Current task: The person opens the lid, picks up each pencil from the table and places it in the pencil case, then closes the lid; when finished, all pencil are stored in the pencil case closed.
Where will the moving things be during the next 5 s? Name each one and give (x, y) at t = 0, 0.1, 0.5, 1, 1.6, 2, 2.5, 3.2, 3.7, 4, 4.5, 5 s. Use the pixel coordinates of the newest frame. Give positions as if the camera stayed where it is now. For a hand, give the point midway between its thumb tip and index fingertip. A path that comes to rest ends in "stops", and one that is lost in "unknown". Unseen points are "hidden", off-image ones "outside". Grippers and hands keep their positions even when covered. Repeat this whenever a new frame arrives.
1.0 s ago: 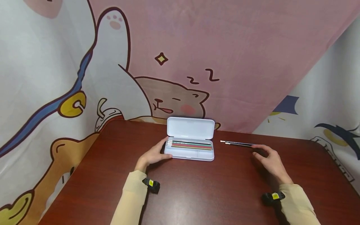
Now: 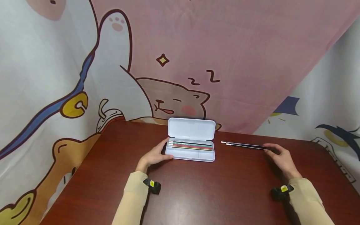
black pencil: (249, 147) (249, 147) (249, 148) (248, 149) (247, 152) (245, 152) (237, 151) (223, 151) (212, 150) (201, 146) (192, 145) (190, 147)
right hand: (269, 148) (270, 148) (269, 150) (268, 153) (266, 158) (265, 158) (258, 156) (243, 155) (232, 153) (225, 150) (212, 148) (209, 149)

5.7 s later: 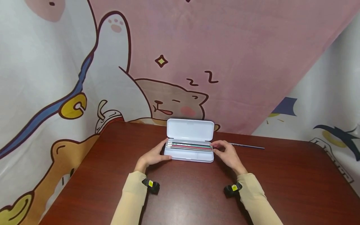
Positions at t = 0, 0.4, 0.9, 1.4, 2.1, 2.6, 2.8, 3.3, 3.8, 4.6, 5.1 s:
blue pencil: (242, 146) (242, 146) (242, 146) (242, 146) (241, 145) (241, 148) (241, 148) (238, 149) (235, 149) (221, 149) (204, 144)
right hand: (217, 148) (229, 148) (248, 148) (260, 145) (258, 148) (258, 150) (257, 151) (257, 153) (254, 153) (240, 151) (224, 146)

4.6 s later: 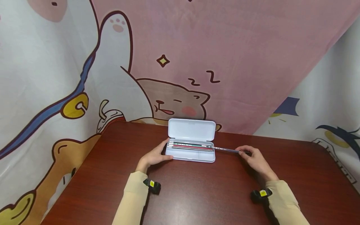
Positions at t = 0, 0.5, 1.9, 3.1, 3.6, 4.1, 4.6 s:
blue pencil: (222, 149) (206, 144) (193, 145) (193, 145) (193, 145) (193, 145) hidden
white pencil case lid: (192, 130) (192, 130) (192, 130) (192, 130) (195, 133) (195, 139) (195, 146)
right hand: (242, 151) (226, 146) (212, 141) (219, 130) (224, 133) (225, 139) (225, 149)

